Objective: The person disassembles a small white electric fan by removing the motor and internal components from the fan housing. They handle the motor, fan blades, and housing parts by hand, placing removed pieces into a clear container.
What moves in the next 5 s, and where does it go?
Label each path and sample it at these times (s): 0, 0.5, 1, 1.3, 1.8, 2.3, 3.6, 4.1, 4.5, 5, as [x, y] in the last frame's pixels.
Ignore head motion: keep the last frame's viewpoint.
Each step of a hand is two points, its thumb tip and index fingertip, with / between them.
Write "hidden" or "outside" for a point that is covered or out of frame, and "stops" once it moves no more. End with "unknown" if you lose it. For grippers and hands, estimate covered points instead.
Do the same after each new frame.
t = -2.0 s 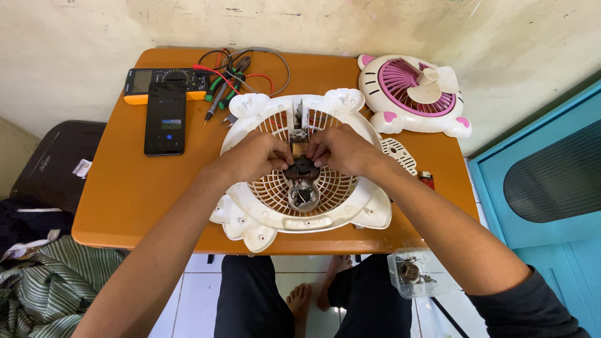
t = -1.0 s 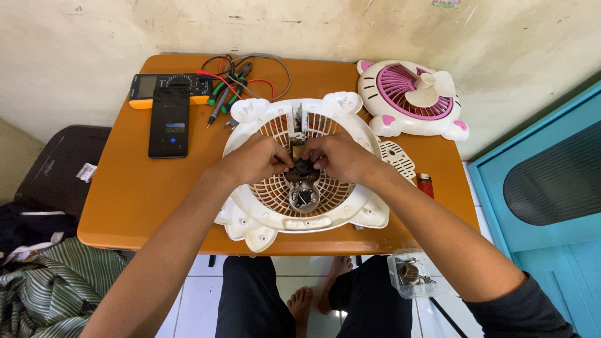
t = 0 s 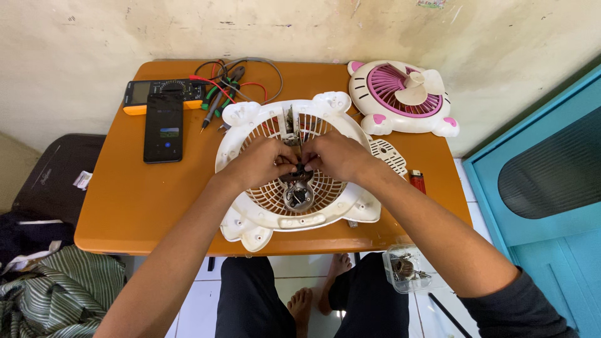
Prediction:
black motor bracket: [298, 172] [298, 172] [298, 172] [298, 172] [298, 172] [298, 172] [295, 170] [293, 168] [277, 151] [282, 144]
metal motor rotor with shaft: [403, 268] [403, 268] hidden hidden hidden hidden [407, 267] [392, 210] [288, 164] [297, 152]
left hand: [292, 171]/[296, 163] [312, 183]/[305, 180] [421, 281]/[422, 271] [418, 287]/[420, 276] [415, 271]/[431, 257] [407, 278]/[408, 275] [295, 183]/[297, 161] [290, 178]/[286, 163] [275, 161]/[266, 141] [275, 152]/[269, 141]
right hand: [311, 168]/[307, 163] [374, 186]/[374, 177] [462, 267]/[464, 260] [458, 277]/[461, 268] [473, 281]/[454, 273] [465, 286]/[438, 281] [407, 280]/[409, 263] [392, 230]/[399, 195] [287, 179]/[284, 155] [297, 165]/[283, 147]

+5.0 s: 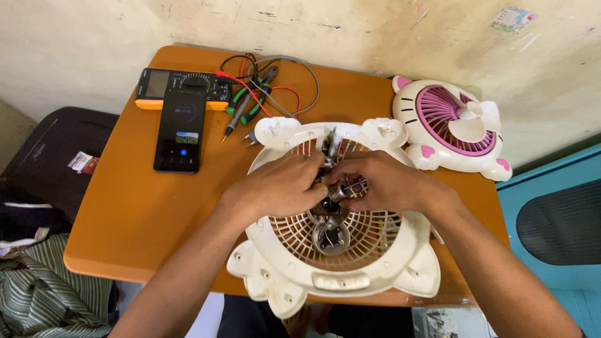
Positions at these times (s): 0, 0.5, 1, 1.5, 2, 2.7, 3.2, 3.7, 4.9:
white fan housing with grille: [336, 214] [333, 211] [335, 202] stops
black motor bracket: [322, 173] [319, 165] [298, 163] [315, 193] [316, 192] [315, 191] [313, 193] [313, 195] [315, 187]
metal motor rotor with shaft: [344, 191] [349, 178] [338, 186] [327, 194] [327, 194] [327, 195] [324, 195] [325, 195] [324, 184]
left hand: [319, 188]/[312, 171] [339, 198]/[324, 176] [321, 174]/[311, 161] [327, 202]/[311, 192] [325, 202]/[309, 193] [325, 200]/[311, 191] [321, 201]/[309, 191] [321, 203]/[308, 193] [313, 196]/[325, 183]
right hand: [343, 208]/[329, 183] [342, 199]/[339, 167] [357, 212]/[343, 188] [348, 217]/[330, 200] [349, 219]/[331, 208] [348, 218]/[330, 208] [350, 219]/[328, 209] [350, 220]/[328, 204] [357, 203]/[339, 193]

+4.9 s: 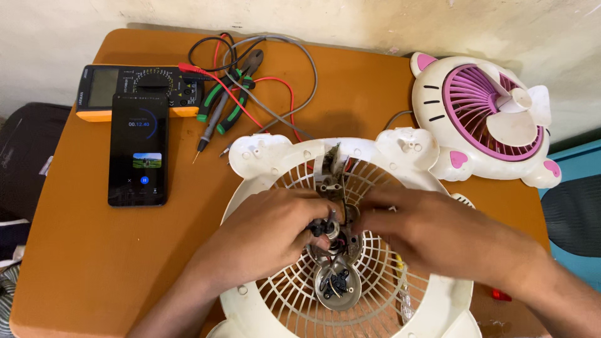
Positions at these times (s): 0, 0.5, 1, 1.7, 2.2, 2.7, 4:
black motor bracket: [319, 228] [317, 245] [316, 250] [316, 251] [326, 240] [330, 237] [317, 232]
metal motor rotor with shaft: [332, 228] [328, 245] [327, 251] [328, 252] [337, 243] hidden [351, 228]
left hand: [318, 246]/[334, 225] [308, 260]/[317, 250] [304, 260]/[313, 250] [309, 264]/[311, 253] [327, 263]/[338, 234] [327, 258]/[327, 239] [322, 241]/[325, 233]
right hand: [376, 248]/[352, 233] [369, 272]/[335, 244] [370, 265]/[332, 245] [373, 271]/[327, 254] [372, 239]/[352, 217] [352, 256]/[340, 241] [364, 231]/[361, 217]

